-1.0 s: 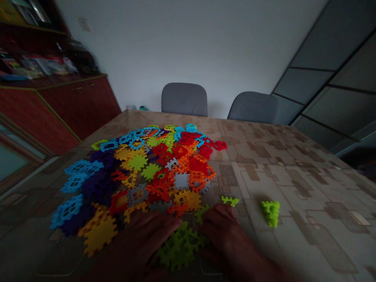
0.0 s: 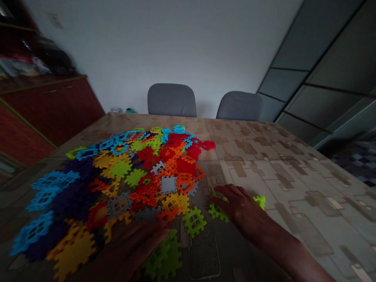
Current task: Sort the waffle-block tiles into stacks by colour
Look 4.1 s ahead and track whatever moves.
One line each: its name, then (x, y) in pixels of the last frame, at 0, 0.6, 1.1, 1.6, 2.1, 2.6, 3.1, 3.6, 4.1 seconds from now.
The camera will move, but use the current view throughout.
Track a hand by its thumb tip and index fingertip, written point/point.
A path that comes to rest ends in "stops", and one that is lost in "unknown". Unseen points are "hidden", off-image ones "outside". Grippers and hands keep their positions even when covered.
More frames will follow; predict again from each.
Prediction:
green triangle tile: (216, 195) (217, 206) (215, 206) (211, 202) stops
green square window tile: hidden hidden hidden (153, 278) (151, 240) (166, 232) (163, 214) (172, 217) (168, 216)
solid green square tile: (167, 257) (167, 257) (167, 257) (169, 255) (166, 261) (166, 261) (170, 244) (169, 257) (169, 257)
left hand: (153, 276)/(163, 232) (152, 269)/(164, 232) (155, 272)/(164, 230) outside/(167, 243) (161, 253)/(161, 214) outside/(175, 240) (182, 255)/(180, 213) (176, 228)/(177, 201) (161, 219)/(170, 201)
right hand: (222, 203)/(211, 200) (224, 205)/(213, 198) (225, 207)/(212, 196) (199, 244)/(205, 248) (191, 242)/(198, 250) (194, 237)/(198, 248) (206, 215)/(207, 226) (202, 240)/(197, 220) (197, 246)/(184, 216)

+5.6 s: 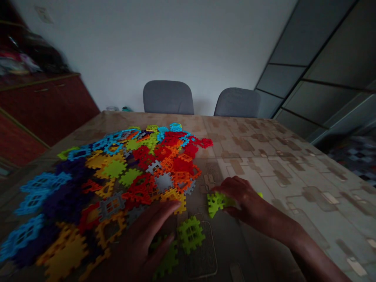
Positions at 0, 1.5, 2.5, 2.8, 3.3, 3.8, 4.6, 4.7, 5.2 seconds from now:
green triangle tile: (215, 204) (214, 204) (216, 205) (216, 205) (256, 192) (261, 199) hidden hidden hidden
green square window tile: (191, 234) (192, 235) (193, 236) (192, 237) (196, 237) (204, 238) (214, 230) (217, 229) (248, 223)
left hand: (167, 229)/(177, 205) (182, 248)/(199, 212) (179, 245)/(198, 213) (177, 247)/(199, 212) (179, 244)/(203, 210) (187, 244)/(212, 211) (203, 240)/(221, 207) (205, 239)/(223, 205) (234, 231)/(259, 196)
right hand: (227, 205)/(212, 193) (221, 209)/(211, 197) (221, 212)/(212, 198) (220, 212)/(210, 198) (262, 198)/(247, 187) (269, 207)/(252, 198) (258, 204)/(259, 181) (259, 200)/(260, 180) (249, 225)/(250, 211)

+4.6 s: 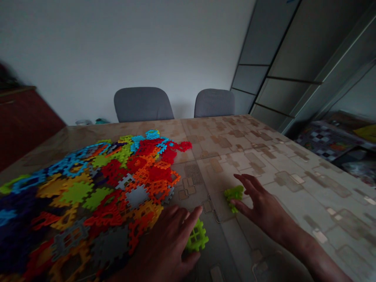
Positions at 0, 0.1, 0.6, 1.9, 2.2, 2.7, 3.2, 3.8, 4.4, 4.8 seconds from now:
stack of green triangle tiles: (234, 197) (234, 197) (234, 197) (234, 197) (234, 197) (241, 201) (280, 222) (276, 221) stops
green square window tile: (196, 236) (197, 235) (221, 222) (253, 195) (255, 188) (255, 188) (256, 188) (240, 190) (243, 194) (243, 199)
left hand: (184, 250)/(201, 211) (186, 248)/(202, 208) (211, 233)/(226, 194) (187, 239)/(197, 198) (224, 229)/(232, 182) (232, 212)/(244, 189) (268, 232)/(279, 210) (245, 197)/(244, 181) (246, 198)/(245, 181) (243, 206)/(244, 184)
right hand: (235, 199)/(234, 176) (235, 196)/(235, 176) (220, 224)/(222, 210) (251, 198)/(245, 184) (256, 194)/(247, 178) (259, 201)/(248, 188) (277, 192)/(268, 186) (250, 186)/(242, 189) (252, 189)/(242, 188) (251, 189)/(242, 190)

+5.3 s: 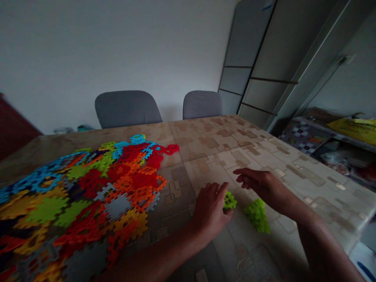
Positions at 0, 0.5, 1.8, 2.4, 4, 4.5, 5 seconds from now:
stack of green triangle tiles: (258, 215) (257, 213) (238, 197) (238, 197) (240, 200) stops
green square window tile: (229, 201) (228, 201) (227, 189) (226, 190) (223, 191) stops
solid green square tile: outside outside outside outside outside (140, 264) (146, 247)
left hand: (228, 209)/(228, 186) (228, 209)/(228, 186) (231, 192)/(227, 178) (230, 194)/(226, 179) outside unknown
right hand: (246, 180)/(233, 176) (252, 214)/(248, 186) (239, 200)/(227, 178) (240, 200)/(229, 178) outside unknown

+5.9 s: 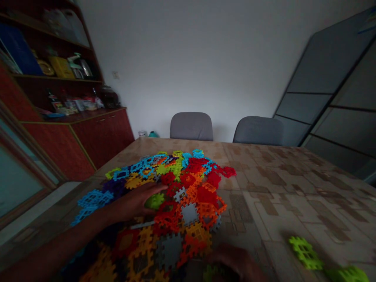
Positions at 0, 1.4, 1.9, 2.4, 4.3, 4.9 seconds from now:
solid green square tile: (214, 273) outside outside outside outside outside
solid green square tile: (155, 201) outside outside outside outside outside
left hand: (158, 207)/(166, 187) outside/(190, 255) outside/(228, 277) outside/(212, 267) outside/(216, 274) outside/(215, 274)
right hand: (214, 281)/(202, 269) outside/(222, 278) outside/(226, 266) outside/(207, 280) outside outside

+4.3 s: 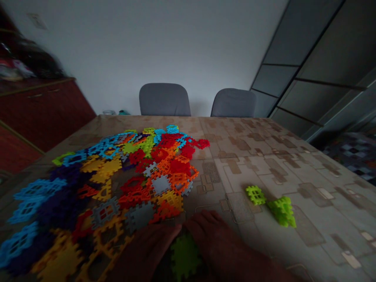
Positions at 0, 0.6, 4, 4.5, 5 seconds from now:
solid green square tile: (186, 259) (183, 260) (255, 238) (258, 237) (271, 222)
solid green square tile: (186, 256) (183, 257) (255, 235) (258, 236) (271, 220)
solid green square tile: (186, 254) (183, 255) (255, 233) (258, 233) (271, 219)
right hand: (184, 255)/(183, 236) (181, 263)/(186, 241) (274, 254)/(254, 221) outside/(264, 268) (292, 263)/(282, 259)

